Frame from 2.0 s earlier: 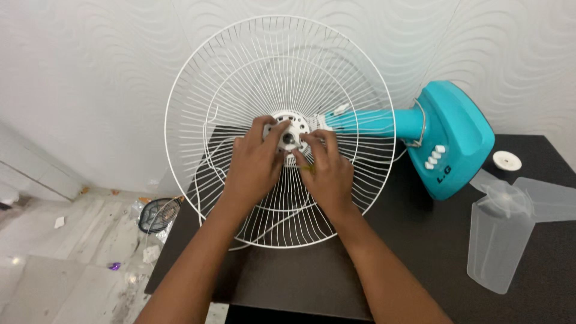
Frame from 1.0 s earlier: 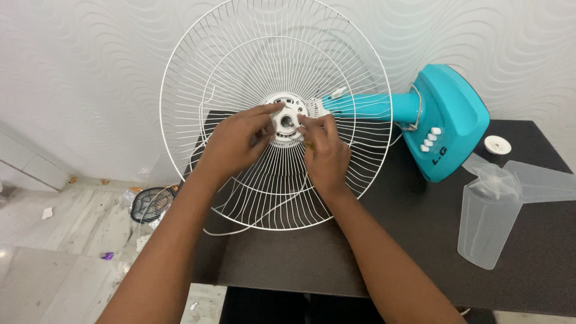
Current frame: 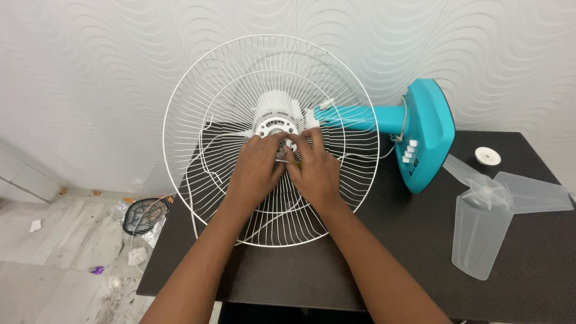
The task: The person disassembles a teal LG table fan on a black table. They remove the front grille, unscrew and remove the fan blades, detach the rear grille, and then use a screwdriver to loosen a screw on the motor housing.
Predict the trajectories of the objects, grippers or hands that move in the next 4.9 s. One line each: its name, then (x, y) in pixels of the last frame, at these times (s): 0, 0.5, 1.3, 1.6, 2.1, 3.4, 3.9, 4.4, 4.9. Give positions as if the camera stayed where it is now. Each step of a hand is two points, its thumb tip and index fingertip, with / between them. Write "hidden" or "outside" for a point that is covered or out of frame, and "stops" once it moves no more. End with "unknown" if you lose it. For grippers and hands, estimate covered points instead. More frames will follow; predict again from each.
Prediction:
white wire fan grille: (275, 139) (275, 139) (280, 134) (281, 134) (283, 133) (278, 137) (280, 136) (284, 139) (279, 185)
white plastic locking ring: (285, 148) (280, 153) (302, 150) (365, 160) (522, 191) (409, 200) (379, 188) (385, 189) (397, 193)
yellow-handled screwdriver: (298, 163) (293, 169) (322, 167) (394, 180) (559, 220) (413, 173) (381, 180) (384, 202) (389, 212)
left hand: (285, 159)/(285, 133) (186, 144)/(161, 129) (197, 170)/(197, 144) (196, 170)/(198, 144) (191, 174)/(197, 148) (196, 179)/(198, 149) (196, 181)/(202, 147) (178, 154)/(207, 142) (179, 166)/(197, 151)
right hand: (286, 150)/(292, 137) (270, 167)/(287, 141) (296, 165)/(307, 137) (358, 175)/(372, 141) (519, 205)/(534, 182) (411, 177)/(395, 192) (360, 187)/(359, 174) (371, 191)/(367, 176) (383, 195)/(377, 183)

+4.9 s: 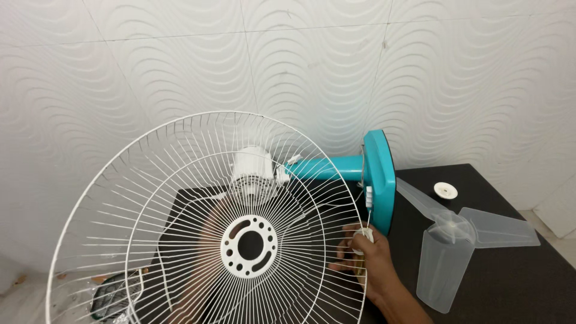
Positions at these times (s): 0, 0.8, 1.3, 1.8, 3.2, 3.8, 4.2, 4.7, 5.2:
white wire fan grille: (249, 246) (253, 286) (279, 299) (283, 290) stops
translucent three-blade fan rotor: (453, 229) (453, 229) (453, 229) (453, 229) (276, 276) (285, 284) (285, 284) (284, 291) (279, 293)
white plastic locking ring: (363, 238) (340, 253) (323, 275) (480, 261) (325, 280) (321, 258) (322, 261) (321, 270) (320, 276)
yellow-handled screwdriver: (358, 258) (344, 245) (314, 256) (479, 252) (322, 267) (329, 244) (336, 243) (342, 251) (399, 228)
left hand: (147, 241)/(166, 222) (138, 320)/(155, 275) (175, 315)/(188, 282) (188, 286)/(170, 253) (187, 260)/(196, 245) (255, 300)/(244, 254) outside/(271, 267) outside/(268, 272) (277, 316)/(271, 261)
right hand: (350, 242)/(344, 230) (315, 264)/(339, 239) (303, 277)/(314, 265) (446, 250)/(466, 252) (308, 285)/(316, 286) (313, 249)/(316, 242) (323, 257)/(330, 245) (324, 258)/(332, 256) (429, 211)/(445, 187)

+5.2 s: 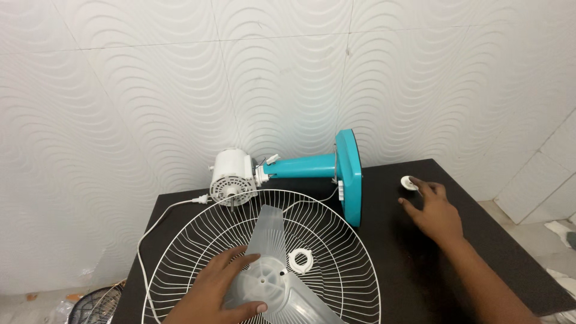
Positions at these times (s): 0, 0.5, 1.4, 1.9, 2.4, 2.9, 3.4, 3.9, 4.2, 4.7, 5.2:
white wire fan grille: (264, 280) (264, 280) (264, 280) (267, 283) (278, 290) (283, 295) (342, 244) (467, 200) (475, 217) (453, 225) (452, 222)
translucent three-blade fan rotor: (264, 283) (267, 282) (267, 282) (266, 286) (275, 294) (279, 299) (335, 233) (464, 188) (472, 211) (447, 218) (445, 214)
white plastic locking ring: (301, 261) (301, 261) (301, 261) (304, 272) (310, 281) (318, 286) (382, 231) (516, 203) (526, 233) (481, 235) (479, 231)
white round blade cap: (409, 183) (409, 189) (307, 258) (307, 262) (313, 271) (322, 275) (388, 216) (523, 193) (531, 225) (486, 228) (484, 225)
yellow-handled screwdriver: (374, 217) (420, 195) (360, 231) (372, 253) (377, 256) (391, 256) (489, 211) (532, 237) (552, 250) outside (572, 264)
left hand: (262, 306)/(255, 256) (231, 283)/(224, 254) (188, 266)/(175, 246) (155, 282)/(156, 271) (166, 301)/(169, 286) (160, 303)/(160, 294) (187, 226)/(198, 204) (251, 238)/(257, 218) (248, 245)/(252, 233) (236, 228)/(227, 203) (248, 196)/(225, 171)
right hand: (401, 201)/(414, 178) (402, 189)/(410, 183) (336, 230)/(341, 231) (362, 254)/(366, 267) (369, 257)/(372, 268) (379, 259)/(382, 267) (468, 215)/(465, 225) (542, 227)/(535, 235) (550, 246)/(546, 258) (547, 254)/(540, 277) (544, 259)/(552, 260)

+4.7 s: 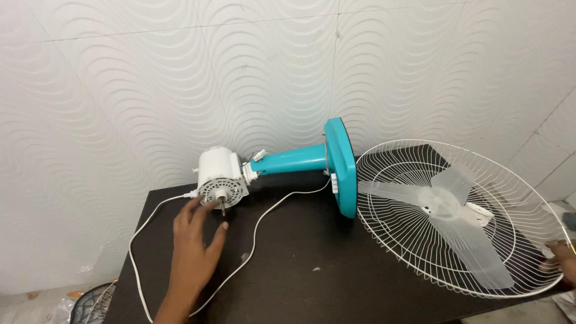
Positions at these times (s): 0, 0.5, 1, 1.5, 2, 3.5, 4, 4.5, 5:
white wire fan grille: (447, 209) (447, 206) (437, 200) (422, 200) stops
teal fan body with white motor: (300, 159) (300, 159) (274, 165) (266, 164) (265, 164) (253, 164) (247, 163) (247, 163) (253, 168)
translucent three-blade fan rotor: (441, 202) (439, 199) (429, 194) (413, 196) stops
white plastic locking ring: (475, 218) (474, 214) (462, 208) (446, 207) (446, 207) hidden hidden hidden hidden
white round blade cap: (480, 211) (478, 208) (466, 201) (452, 201) stops
yellow-handled screwdriver: (571, 245) (564, 243) (548, 228) (306, 222) (248, 212) (247, 208) (251, 217) (247, 220) (250, 215)
left hand: (227, 225)/(216, 200) (238, 190)/(213, 166) (222, 207)/(192, 182) (186, 200)/(189, 184) (178, 202)/(170, 190) (210, 230)/(182, 189) (215, 227)/(169, 191) (218, 223)/(167, 190) (217, 222)/(177, 190)
right hand: (540, 234)/(533, 256) (537, 239)/(544, 240) (520, 221)/(542, 217) (312, 234)/(298, 228) (234, 209)/(236, 193) (235, 214)/(231, 199) (248, 205)/(233, 194) (243, 211)/(230, 195) (250, 218)/(239, 196)

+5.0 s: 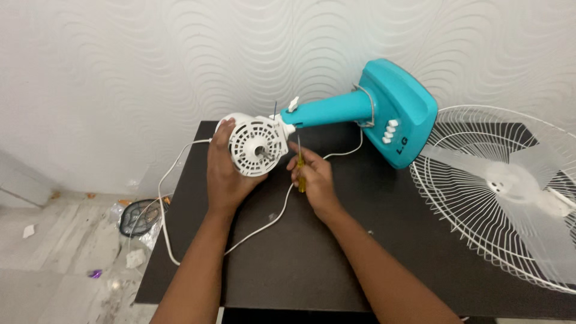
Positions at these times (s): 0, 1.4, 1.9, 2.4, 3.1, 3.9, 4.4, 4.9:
yellow-handled screwdriver: (301, 167) (297, 170) (298, 168) (299, 169) (298, 166) (297, 168) (290, 163) (281, 155)
right hand: (301, 170)/(291, 144) (289, 169)/(285, 155) (290, 168)/(286, 156) (290, 167)/(286, 156) (290, 166)/(287, 157) (290, 165)/(286, 157) (288, 171)/(285, 156) (291, 175)/(282, 157)

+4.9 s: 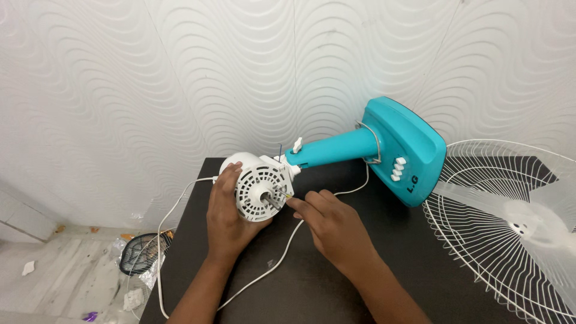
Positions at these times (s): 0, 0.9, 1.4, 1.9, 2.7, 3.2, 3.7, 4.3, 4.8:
right hand: (300, 217)/(291, 199) (295, 211)/(293, 195) (298, 208)/(298, 187) (296, 203)/(299, 199) (290, 202)/(306, 209) (294, 206)/(295, 197) (289, 201)/(296, 201) (298, 209)/(292, 194) (290, 209)/(292, 198)

